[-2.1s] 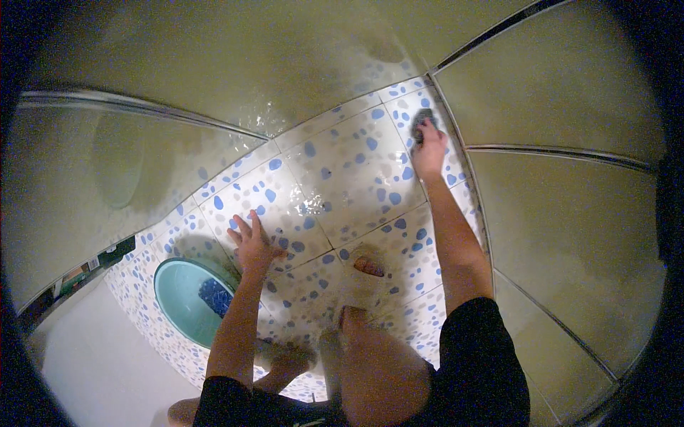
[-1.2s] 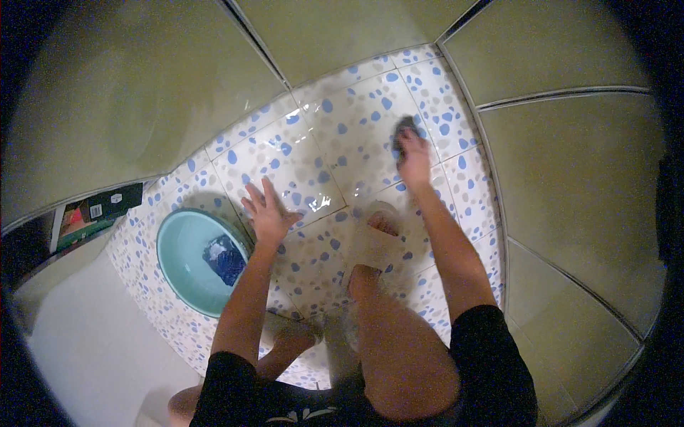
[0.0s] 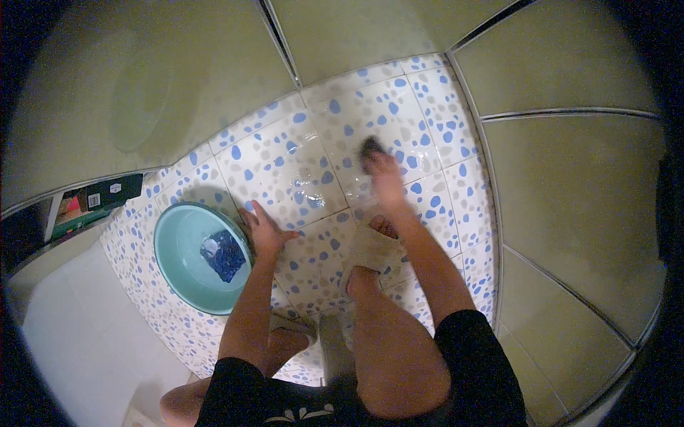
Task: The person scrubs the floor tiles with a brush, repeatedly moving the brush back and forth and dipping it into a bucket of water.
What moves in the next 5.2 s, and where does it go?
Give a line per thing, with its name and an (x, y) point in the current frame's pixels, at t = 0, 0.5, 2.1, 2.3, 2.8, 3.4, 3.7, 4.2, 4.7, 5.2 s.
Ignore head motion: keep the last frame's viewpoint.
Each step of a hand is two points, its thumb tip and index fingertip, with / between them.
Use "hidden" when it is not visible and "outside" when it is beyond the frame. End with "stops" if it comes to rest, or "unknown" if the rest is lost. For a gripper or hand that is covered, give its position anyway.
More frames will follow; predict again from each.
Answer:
dark steel wool scrubber: (370, 152) (332, 157) (369, 167) (400, 165) (453, 222) (444, 236) (450, 223) (374, 198) (411, 237) (426, 237)
right hand: (376, 173)/(368, 158) (327, 172)/(323, 158) (373, 184)/(365, 170) (398, 184)/(392, 169) (449, 236)/(452, 219) (438, 250)/(441, 233) (443, 238)/(447, 220) (382, 221)/(373, 205) (408, 256)/(406, 240) (422, 257)/(421, 240)

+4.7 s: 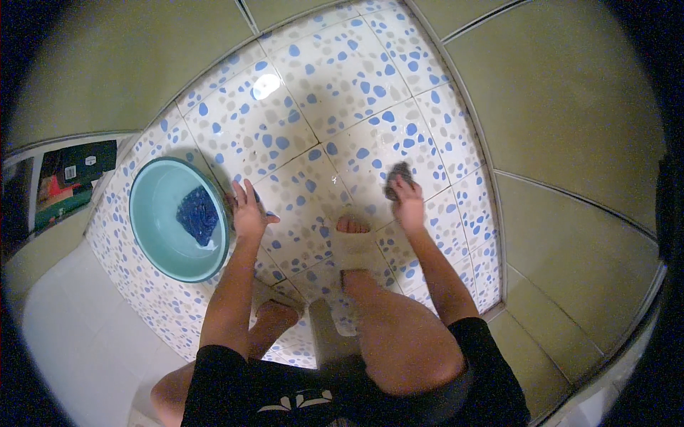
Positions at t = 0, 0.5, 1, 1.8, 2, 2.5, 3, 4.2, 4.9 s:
dark steel wool scrubber: (398, 179) (413, 177) (340, 172) (377, 167) (317, 150) (379, 172) (382, 171) (378, 154) (402, 169)
left hand: (274, 220)/(242, 180) (275, 221)/(243, 180) (276, 221)/(243, 179) (275, 223)/(243, 180) (276, 221)/(244, 179) (342, 194)/(347, 160) (357, 181)/(370, 161) (366, 173)/(374, 148) (387, 180)/(398, 165)
right hand: (397, 199)/(392, 181) (412, 198)/(408, 179) (344, 189)/(337, 174) (380, 188)/(374, 170) (326, 171)/(318, 156) (418, 193)/(436, 176) (428, 218)/(460, 201) stops

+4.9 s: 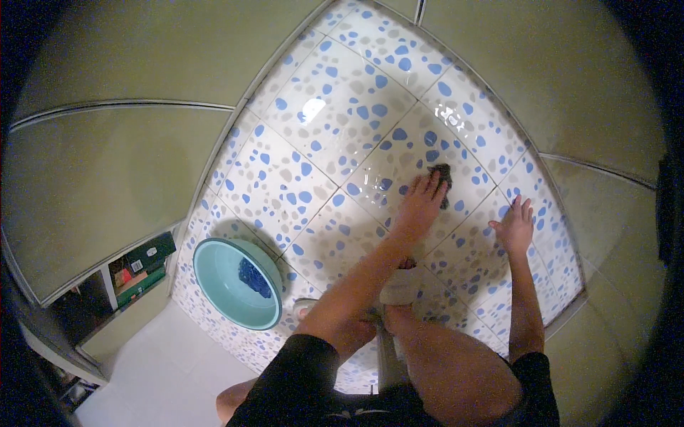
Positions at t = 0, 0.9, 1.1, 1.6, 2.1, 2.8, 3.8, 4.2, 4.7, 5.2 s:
dark steel wool scrubber: (439, 183) (314, 127) (292, 141) (315, 130) (380, 133) (411, 178) (277, 204) (343, 204) (364, 190) (275, 189)
left hand: (429, 196)/(436, 177) (321, 147)/(313, 124) (304, 157)/(295, 135) (325, 150)/(316, 127) (385, 155)/(379, 129) (401, 197)/(404, 174) (291, 220)/(280, 200) (340, 226)/(340, 206) (359, 208)/(358, 187) (291, 203)/(280, 186)
right hand: (492, 224)/(521, 195) (496, 226)/(523, 195) (494, 221)/(521, 190) (450, 178)/(467, 134) (449, 177)/(467, 134) (447, 175)/(465, 132) (451, 174)/(469, 131) stops

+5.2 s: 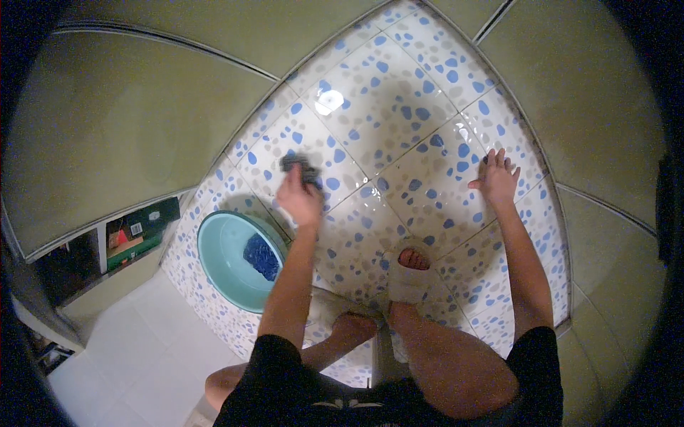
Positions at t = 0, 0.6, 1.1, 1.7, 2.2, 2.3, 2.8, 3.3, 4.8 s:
dark steel wool scrubber: (300, 170) (272, 169) (303, 167) (420, 171) (376, 153) (428, 159) (275, 154) (395, 129) (327, 105)
left hand: (311, 187)/(304, 168) (285, 181)/(277, 161) (313, 184)/(307, 164) (411, 192)/(416, 171) (373, 174)/(378, 156) (422, 179)/(428, 161) (285, 167)/(276, 145) (390, 151)/(393, 128) (325, 121)/(326, 102)

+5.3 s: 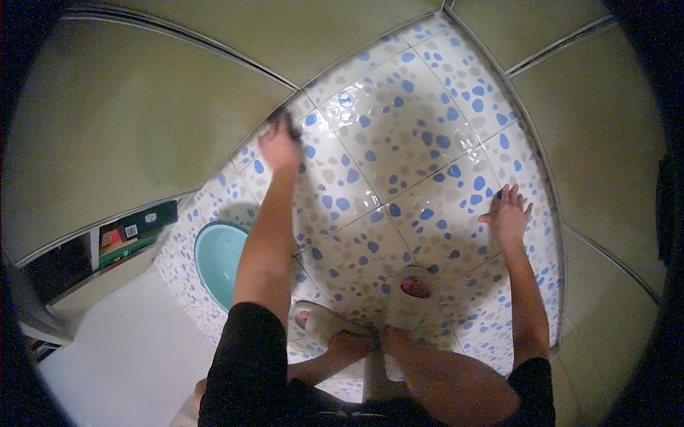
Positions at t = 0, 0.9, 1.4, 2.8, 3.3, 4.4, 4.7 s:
dark steel wool scrubber: (285, 123) (293, 186) (371, 193) (403, 168) (459, 216) (485, 202) (479, 184)
left hand: (291, 136)/(286, 116) (305, 200)/(296, 180) (369, 213)/(373, 195) (399, 190)/(403, 172) (445, 232)/(454, 218) (364, 236)/(333, 207) (364, 238)/(332, 206)
right hand: (484, 221)/(512, 185) (484, 218)/(510, 182) (484, 218)/(512, 182) (481, 216)/(509, 181) (482, 223)/(506, 193) (475, 221)/(483, 201) (471, 205)/(471, 184)

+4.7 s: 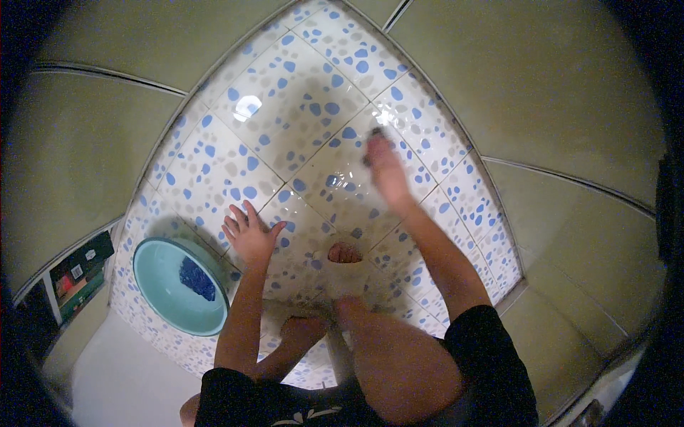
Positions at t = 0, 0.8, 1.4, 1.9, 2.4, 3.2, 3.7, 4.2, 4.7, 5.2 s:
dark steel wool scrubber: (374, 143) (371, 103) (352, 56) (315, 64) (269, 89) (192, 133) (284, 47) (194, 174) (239, 114) (321, 83)
teal plastic basin: (181, 286) (181, 286) (181, 286) (181, 286) (181, 286) (181, 286) (181, 286) (175, 286) (169, 303) (161, 331)
left hand: (277, 225)/(237, 203) (276, 229)/(239, 213) (272, 230)/(244, 218) (272, 233)/(245, 220) (269, 235)/(244, 221) (274, 232)/(250, 217) (276, 231)/(249, 218) (240, 265)/(228, 242) (215, 288)/(201, 274) (187, 317)/(175, 304)
right hand: (372, 165)/(366, 145) (372, 121)/(369, 100) (354, 70)/(346, 53) (322, 75)/(311, 60) (291, 86)/(273, 78) (212, 126)/(206, 121) (289, 64)/(282, 48) (212, 177)/(198, 177) (256, 121)/(245, 112) (323, 102)/(321, 81)

